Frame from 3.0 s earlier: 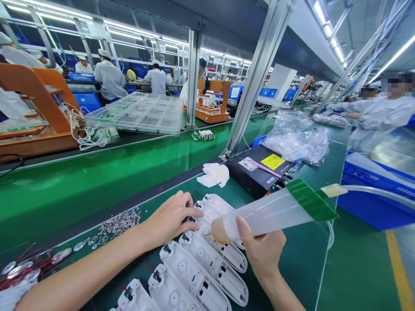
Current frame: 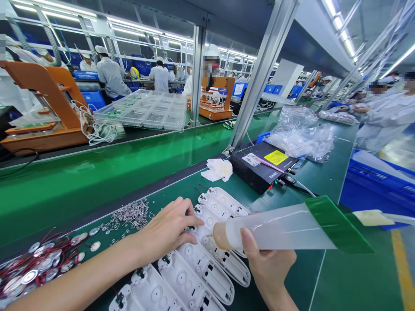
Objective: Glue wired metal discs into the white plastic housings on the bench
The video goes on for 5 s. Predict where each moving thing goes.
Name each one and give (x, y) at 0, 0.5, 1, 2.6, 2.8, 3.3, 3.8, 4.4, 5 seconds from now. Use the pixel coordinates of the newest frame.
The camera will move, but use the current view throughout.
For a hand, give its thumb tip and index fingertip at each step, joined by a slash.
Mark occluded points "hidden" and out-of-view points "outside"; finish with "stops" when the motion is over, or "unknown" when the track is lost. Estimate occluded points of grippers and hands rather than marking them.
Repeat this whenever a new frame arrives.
translucent glue syringe with green cap: (285, 229) (283, 228) (291, 227) (273, 245) (268, 246) (276, 244) (294, 270) outside (292, 310)
left hand: (192, 238)/(204, 224) (191, 237)/(204, 224) (190, 236)/(205, 221) (178, 249)/(190, 233) (177, 249)/(190, 232) (178, 249)/(190, 233) (164, 257)/(178, 236) (153, 289)/(171, 262) (166, 280)/(175, 275)
right hand: (242, 224)/(248, 222) (245, 225)/(250, 227) (256, 222)/(256, 224) (227, 242)/(235, 233) (224, 242)/(233, 230) (229, 244)/(237, 233) unknown

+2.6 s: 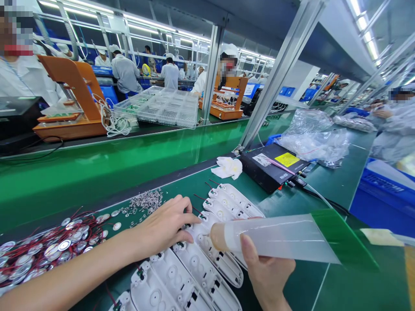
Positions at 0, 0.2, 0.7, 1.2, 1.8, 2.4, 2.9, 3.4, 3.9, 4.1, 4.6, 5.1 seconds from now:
translucent glue syringe with green cap: (285, 237) (281, 237) (288, 237) (306, 260) (338, 302) (305, 291) (293, 282) (288, 283) (296, 281) (295, 280) (299, 282) (304, 285)
left hand: (189, 236)/(201, 223) (188, 236)/(201, 222) (190, 237)/(201, 223) (178, 242)/(192, 224) (169, 268)/(185, 246) (181, 262)/(189, 258) (181, 259)/(188, 259) stops

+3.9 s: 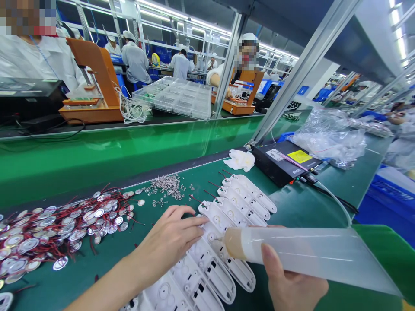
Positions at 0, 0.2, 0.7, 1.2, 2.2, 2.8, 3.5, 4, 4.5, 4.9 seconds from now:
translucent glue syringe with green cap: (313, 254) (312, 253) (315, 256) (319, 259) (290, 260) (289, 262) (290, 255) (294, 262) (312, 271) (287, 283)
left hand: (203, 233)/(206, 235) (203, 233)/(206, 235) (202, 233)/(206, 236) (202, 233)/(206, 237) (184, 236)/(193, 228) (186, 237)/(194, 226) (183, 238)/(193, 226) (184, 237)/(194, 227) (171, 247)/(187, 232) (167, 258)/(183, 241)
right hand: (261, 240)/(269, 233) (259, 238)/(265, 231) (260, 241)/(268, 232) (268, 242)/(274, 235) (236, 250)/(251, 234) (237, 252)/(248, 240) (237, 246)/(252, 234) (238, 249)/(247, 235) (288, 252)/(297, 248) (236, 268)/(244, 250)

